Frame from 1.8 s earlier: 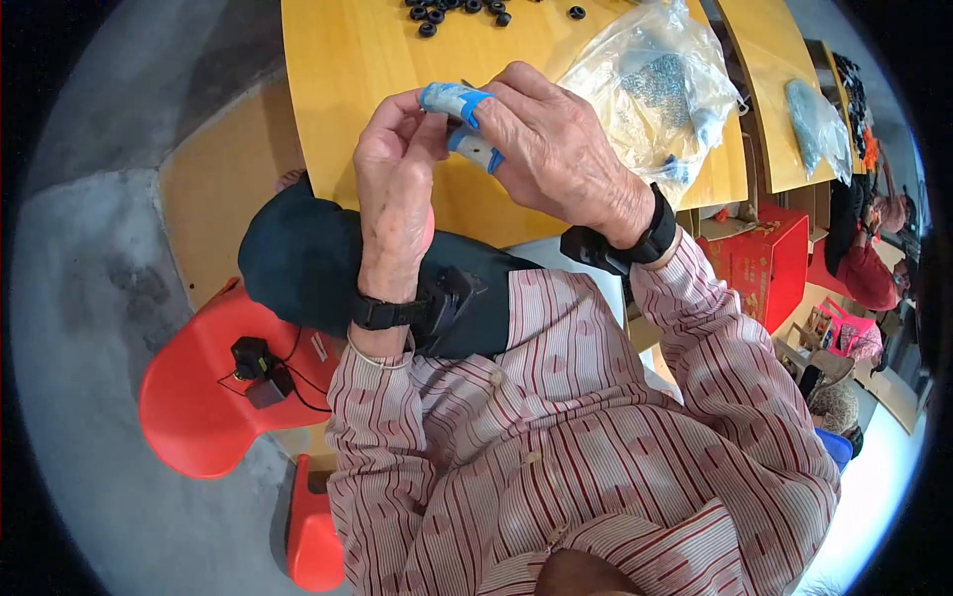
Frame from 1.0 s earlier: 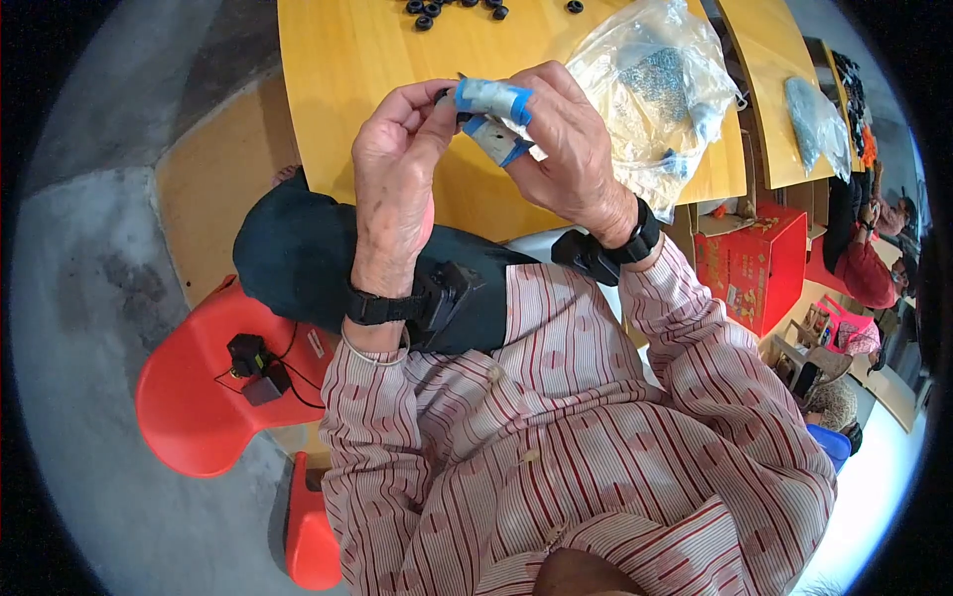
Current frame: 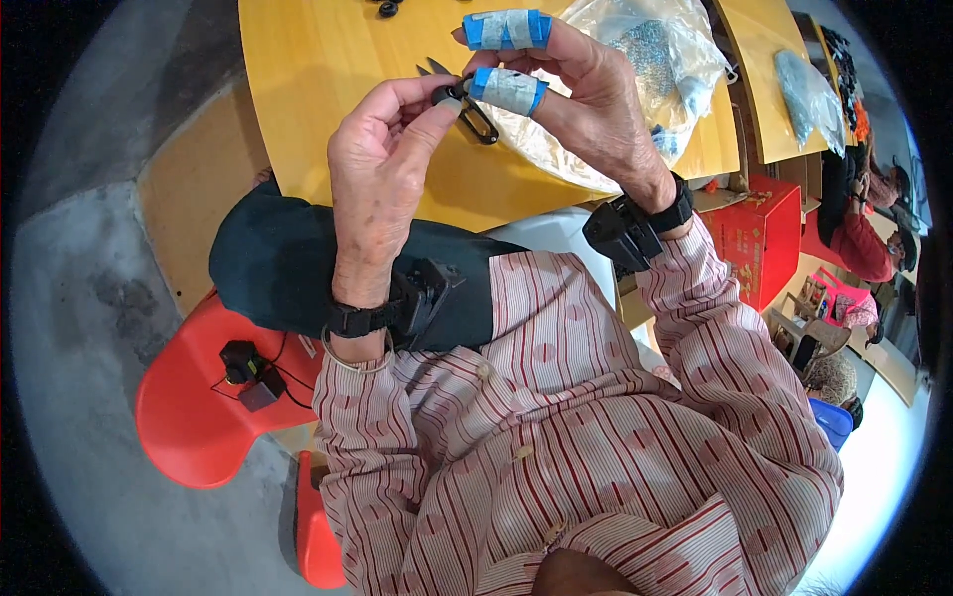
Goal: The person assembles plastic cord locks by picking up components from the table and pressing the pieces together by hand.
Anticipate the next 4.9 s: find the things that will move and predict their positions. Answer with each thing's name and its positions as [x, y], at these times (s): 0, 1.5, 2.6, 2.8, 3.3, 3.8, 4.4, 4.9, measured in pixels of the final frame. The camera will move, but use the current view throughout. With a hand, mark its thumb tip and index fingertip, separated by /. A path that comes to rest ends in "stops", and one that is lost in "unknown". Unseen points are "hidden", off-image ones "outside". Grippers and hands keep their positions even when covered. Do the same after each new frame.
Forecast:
black round cord lock body: [445, 97] [467, 109] [465, 125] [465, 129] [471, 130] [459, 117] [460, 125] [471, 134]
black cord lock plunger: [463, 86] [473, 102] hidden hidden hidden [457, 104] [459, 110] hidden
left hand: [447, 110]/[450, 81] [462, 125]/[467, 106] [448, 119]/[460, 115] [447, 116]/[461, 122] [465, 129]/[467, 117] [450, 118]/[455, 110] [449, 119]/[457, 117] [460, 126]/[466, 130]
right hand: [487, 91]/[468, 38] [499, 99]/[462, 56] [497, 101]/[462, 62] [498, 106]/[463, 67] [486, 110]/[459, 81] [503, 107]/[485, 72] [488, 132]/[485, 105] [490, 148]/[487, 115]

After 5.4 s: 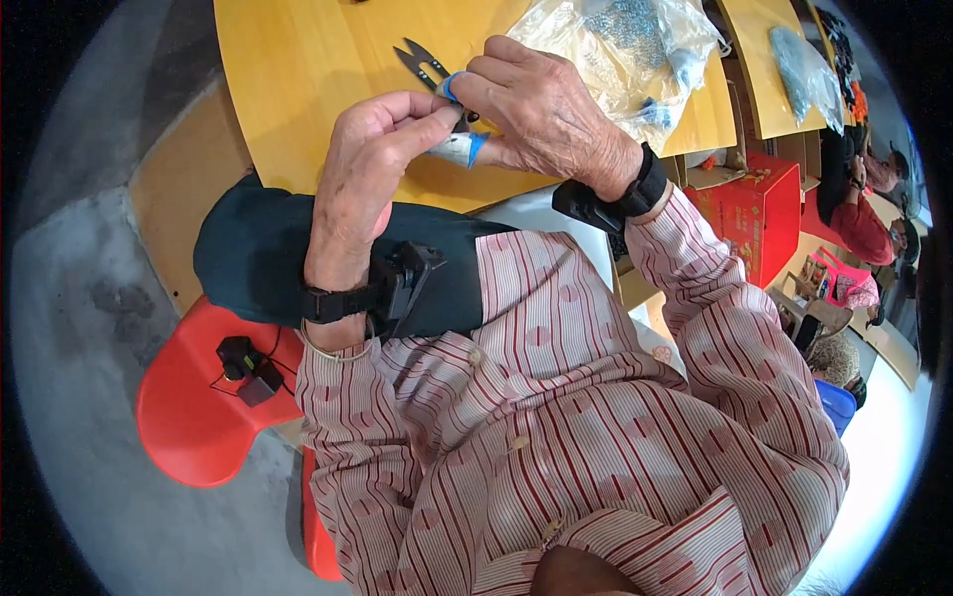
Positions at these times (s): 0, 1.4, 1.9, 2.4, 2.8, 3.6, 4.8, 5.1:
black round cord lock body: [460, 119] [479, 129] [476, 123] hidden hidden [476, 121] [486, 125] [486, 129]
left hand: [445, 111]/[456, 118] [509, 186]/[498, 81] [509, 164]/[498, 76] [470, 131]/[470, 119] [465, 121]/[463, 116] [439, 94]/[453, 114] [510, 177]/[497, 90] [505, 177]/[494, 93]
right hand: [465, 143]/[474, 106] [473, 164]/[496, 108] [478, 141]/[505, 112] [506, 131]/[499, 108] [495, 129]/[479, 95] [492, 146]/[498, 106] [488, 140]/[507, 114] [487, 150]/[499, 119]

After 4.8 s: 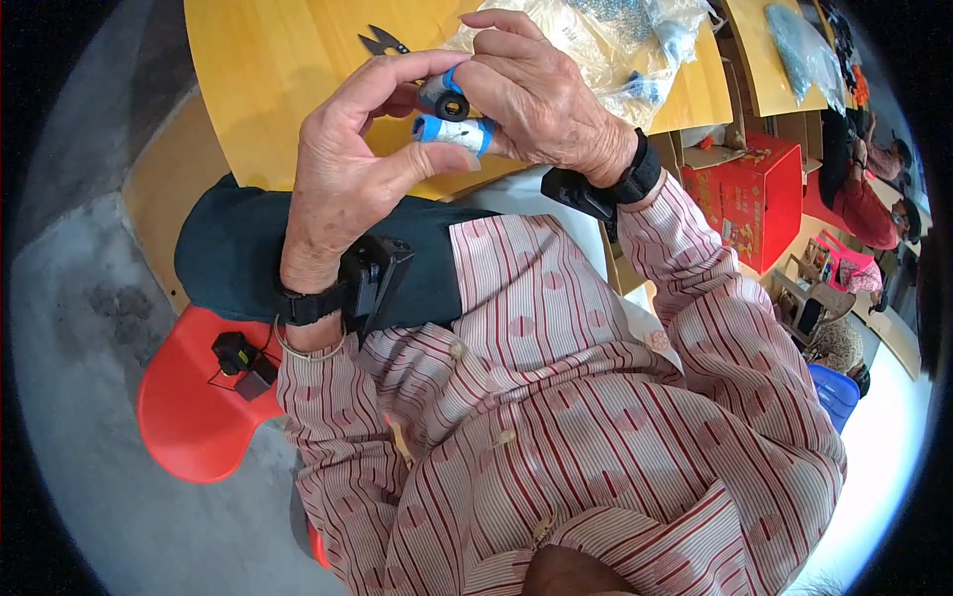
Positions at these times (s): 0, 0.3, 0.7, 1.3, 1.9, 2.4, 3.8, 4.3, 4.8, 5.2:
black round cord lock body: hidden hidden hidden hidden hidden hidden [356, 45] [362, 49] [369, 54] [384, 54]
left hand: [475, 160]/[457, 70] [470, 160]/[454, 73] [436, 134]/[422, 66] [386, 101]/[391, 91] [407, 88]/[412, 83] unknown
right hand: [455, 123]/[472, 94] [454, 134]/[463, 100] [559, 88]/[578, 71] [676, 198]/[681, 195] [752, 81]/[760, 66] outside [431, 71]/[389, 23] [432, 70]/[398, 26] [445, 81]/[421, 37] [494, 98]/[470, 63]

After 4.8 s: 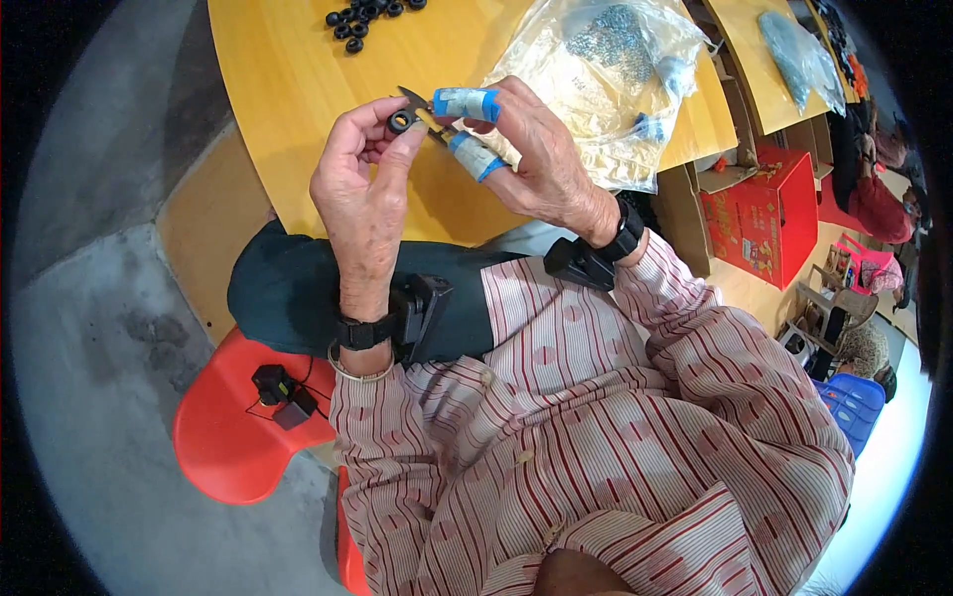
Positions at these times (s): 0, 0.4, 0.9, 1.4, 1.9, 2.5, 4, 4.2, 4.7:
black round cord lock body: [401, 121] [413, 120] [400, 126] [395, 132] [385, 125] [422, 136] [418, 140] [413, 142] [397, 133]
left hand: [413, 128]/[398, 105] [423, 134]/[416, 102] [410, 141]/[403, 107] [406, 143]/[400, 112] [372, 137]/[392, 104] [421, 148]/[427, 116] [399, 139]/[426, 123] [391, 136]/[413, 123] [395, 141]/[404, 127]
right hand: [468, 143]/[445, 106] [513, 154]/[489, 125] [606, 123]/[602, 94] [587, 104]/[592, 81] [594, 93]/[602, 76] [472, 139]/[458, 97] [491, 151]/[463, 126] [482, 160]/[451, 134] [475, 111]/[457, 83]

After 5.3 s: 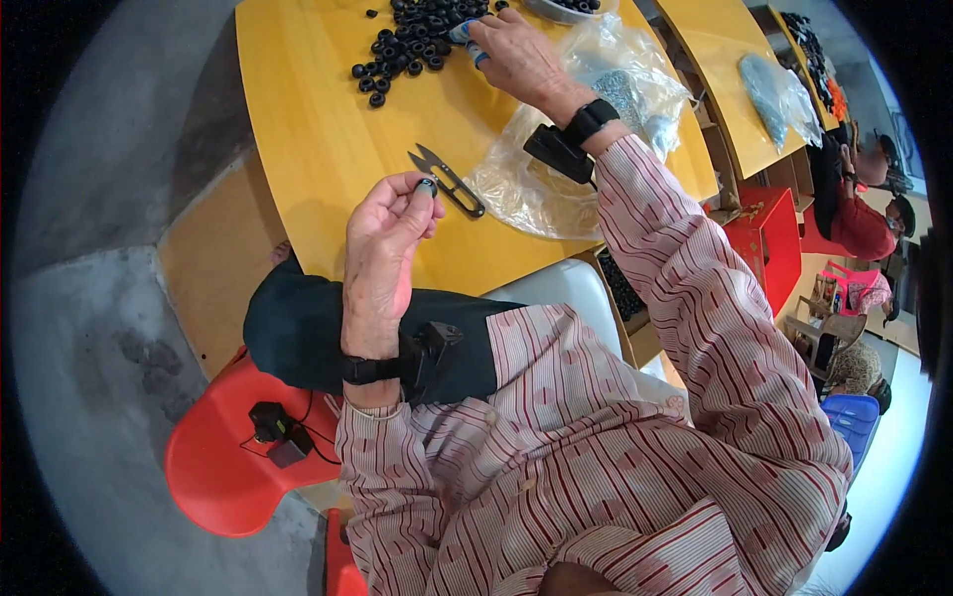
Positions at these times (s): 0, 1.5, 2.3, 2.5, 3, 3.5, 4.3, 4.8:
black round cord lock body: [426, 186] [375, 172] [402, 173] [416, 177] [426, 182] [429, 183] stops
small metal spring: [426, 182] [375, 168] [403, 169] [418, 174] hidden hidden hidden hidden
black cord lock plunger: hidden [396, 182] [425, 182] [434, 167] [432, 178] [438, 176] stops
left hand: [426, 191]/[427, 180] [377, 177]/[372, 162] [400, 181]/[400, 161] [410, 186]/[415, 166] [431, 193]/[428, 167] [438, 197]/[430, 171] stops
right hand: [480, 50]/[473, 37] [434, 178]/[412, 141] [439, 180]/[429, 142] [455, 169]/[442, 126] [450, 172]/[429, 149] [458, 167]/[436, 153] [452, 184]/[429, 148] [456, 186]/[436, 153]

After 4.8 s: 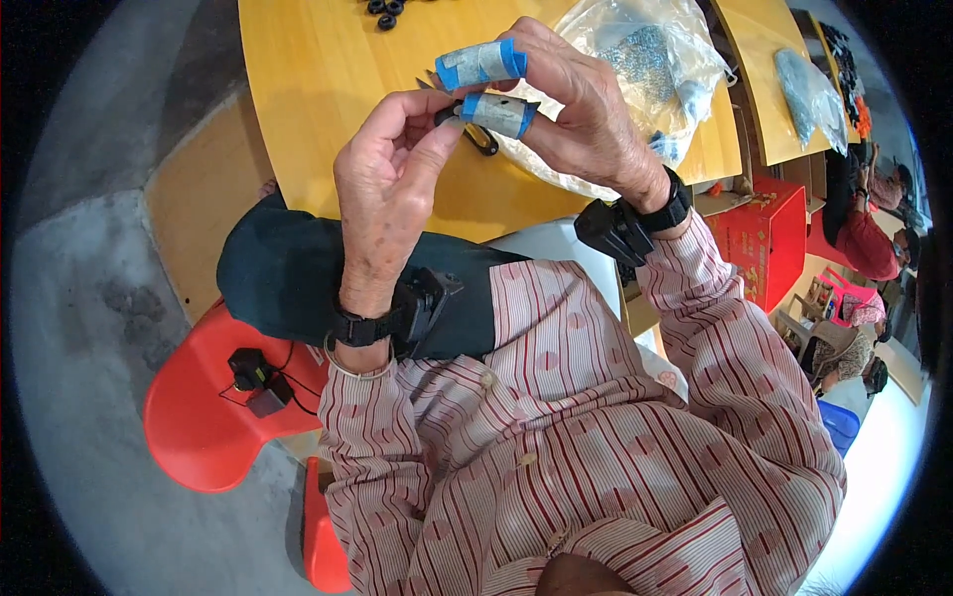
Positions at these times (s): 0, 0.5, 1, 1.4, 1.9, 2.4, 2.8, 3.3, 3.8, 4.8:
black round cord lock body: [447, 116] [445, 105] [453, 111] [453, 117] [462, 125] [466, 123] [464, 131] stops
left hand: [454, 128]/[453, 99] [439, 121]/[444, 102] [448, 119]/[455, 108] [443, 119]/[456, 111] [444, 126]/[459, 118] [438, 118]/[453, 122] [447, 116]/[454, 140] [448, 125]/[449, 145] [447, 122]/[455, 145] [454, 125]/[456, 133]
right hand: [476, 115]/[457, 73] [481, 120]/[459, 57] [484, 135]/[470, 92] [473, 150]/[467, 103] [482, 153]/[471, 111] [481, 145]/[477, 98] [482, 153]/[473, 106] [488, 155]/[493, 125] [485, 155]/[490, 121] [495, 154]/[492, 120]

